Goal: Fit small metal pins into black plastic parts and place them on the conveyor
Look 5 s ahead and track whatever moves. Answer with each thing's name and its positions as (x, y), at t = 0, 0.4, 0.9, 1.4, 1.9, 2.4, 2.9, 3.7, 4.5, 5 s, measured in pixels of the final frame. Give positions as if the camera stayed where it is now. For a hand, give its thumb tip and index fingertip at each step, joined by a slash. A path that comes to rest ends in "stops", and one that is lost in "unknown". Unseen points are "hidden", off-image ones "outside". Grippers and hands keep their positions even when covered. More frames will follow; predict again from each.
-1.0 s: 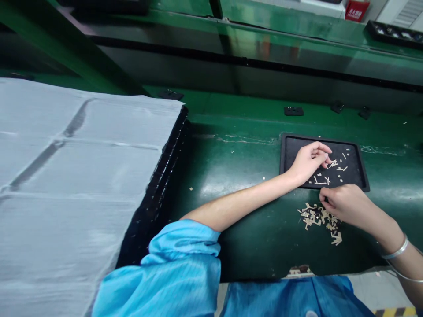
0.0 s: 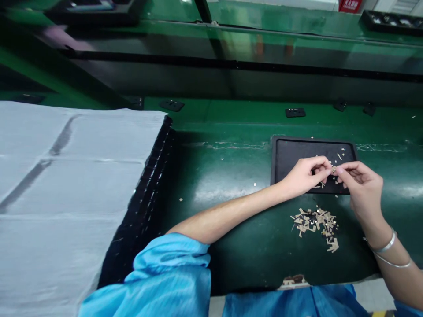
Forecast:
black plastic part: (295, 113) (295, 113) (295, 113) (295, 113) (295, 113) (295, 113) (295, 113) (332, 116) (325, 175) (325, 170)
small gold and black pin strip: (333, 169) (332, 168) (336, 170) (330, 169) (330, 169) (327, 166) (330, 179) (333, 172) (333, 169) (330, 171)
left hand: (334, 172)/(330, 176) (331, 173)/(328, 179) (336, 174)/(328, 179) (327, 173)/(328, 178) (330, 170)/(325, 174) (327, 165)/(320, 170) (330, 177)/(319, 181) (331, 113)/(326, 106) (328, 176)/(314, 162) (329, 177)/(317, 173)
right hand: (336, 169)/(336, 169) (335, 171)/(334, 171) (343, 166)/(340, 166) (332, 174)/(329, 174) (341, 168)/(334, 165) (340, 175)/(340, 180) (332, 182)/(334, 184) (337, 173)/(337, 177) (334, 169)/(336, 171) (331, 172)/(334, 174)

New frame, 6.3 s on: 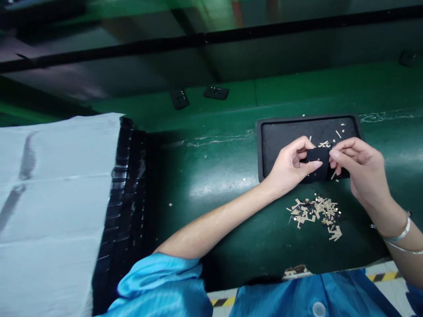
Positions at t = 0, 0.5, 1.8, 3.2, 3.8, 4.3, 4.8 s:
black plastic part: (319, 162) (326, 166) (319, 161) (308, 125) (312, 72) stops
left hand: (333, 164)/(310, 159) (330, 170)/(315, 155) (328, 172)/(325, 143) (309, 126)/(311, 133) (308, 93)/(310, 98) (318, 130)/(319, 138) (332, 145)/(325, 161)
right hand: (330, 152)/(332, 154) (330, 160)/(337, 160) (332, 163)/(339, 165) (319, 172)/(318, 176) (322, 188)/(322, 191) (322, 189)/(319, 192) (332, 155)/(334, 153)

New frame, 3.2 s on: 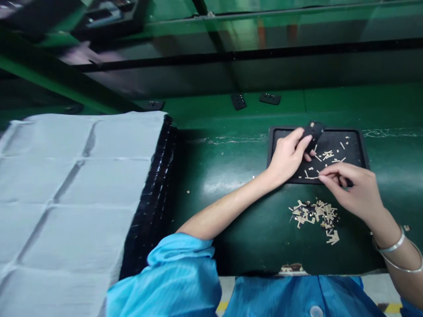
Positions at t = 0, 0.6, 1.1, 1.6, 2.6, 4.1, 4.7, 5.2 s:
black plastic part: (313, 134) (389, 90) stops
small gold and black pin strip: hidden hidden hidden (332, 160) (332, 158) (328, 157) (327, 156) (324, 168)
left hand: (315, 135)/(316, 141) (316, 107)/(318, 112) (322, 139)/(323, 146) (334, 153)/(327, 168) (329, 160)/(330, 165) (324, 160)/(325, 165) (328, 154)/(320, 158) (332, 165)/(317, 169)
right hand: (321, 177)/(320, 180) (323, 193)/(323, 197) (323, 195)/(320, 197) (334, 162)/(336, 161) (335, 160)/(332, 160) (330, 163)/(326, 162) (340, 158)/(334, 156) (327, 169)/(326, 171)

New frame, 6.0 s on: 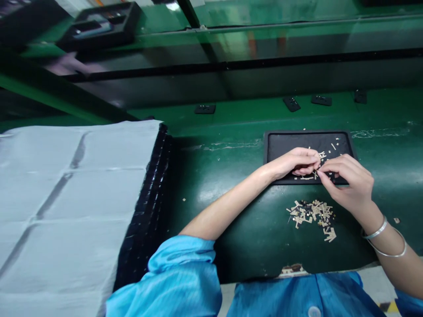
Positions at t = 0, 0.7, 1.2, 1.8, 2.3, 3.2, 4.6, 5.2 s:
black plastic part: (291, 104) (302, 135) (310, 161) (313, 160) (317, 164) (316, 164) (321, 166) (316, 162)
small gold and black pin strip: (317, 171) (315, 171) (299, 185) (333, 158) (328, 159) (328, 158) hidden hidden
left hand: (321, 160)/(314, 167) (298, 97)/(291, 90) (321, 154)/(313, 156) (322, 167)/(309, 156) (321, 171)/(317, 162) (321, 172)/(318, 163) (329, 173)/(324, 155) (328, 175)/(328, 149)
right hand: (320, 172)/(320, 175) (319, 171)/(315, 177) (306, 184)/(304, 188) (333, 161)/(335, 162) (329, 160)/(331, 163) (327, 161)/(329, 162) (330, 163)/(337, 162) (323, 165)/(330, 164)

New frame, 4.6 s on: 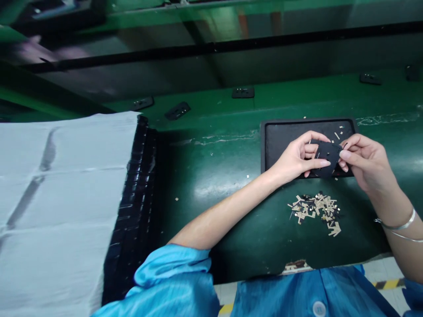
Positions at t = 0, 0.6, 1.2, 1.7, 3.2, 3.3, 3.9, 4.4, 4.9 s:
black plastic part: (328, 157) (322, 152) (318, 152) (318, 153) (307, 80) stops
small gold and black pin strip: hidden hidden hidden hidden hidden hidden hidden (327, 159) (336, 155)
left hand: (336, 164)/(328, 144) (333, 167)/(333, 137) (322, 160)/(330, 138) (325, 162)/(336, 139) (312, 134)/(315, 130) (312, 134)/(315, 131) (314, 135)/(318, 136) (332, 149)/(328, 155) (340, 163)/(326, 166)
right hand: (337, 153)/(343, 152) (328, 155)/(336, 154) (330, 156)/(336, 156) (334, 151)/(336, 158) (325, 155)/(324, 156) (314, 185)/(313, 188) (310, 195)/(309, 199) (321, 166)/(328, 164) (340, 151)/(344, 154)

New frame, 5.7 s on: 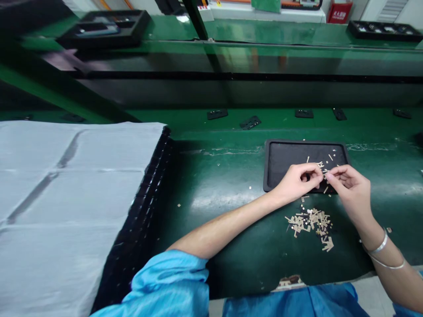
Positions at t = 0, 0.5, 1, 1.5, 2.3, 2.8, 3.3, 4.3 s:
black plastic part: (250, 122) (250, 122) (250, 122) (250, 122) (250, 122) (250, 122) (281, 118) (317, 179)
left hand: (326, 178)/(321, 184) (324, 177)/(324, 185) (322, 177)/(321, 185) (317, 175)/(320, 181) (324, 175)/(314, 182) (319, 165)/(317, 171) (282, 123)/(277, 118) (321, 178)/(312, 177)

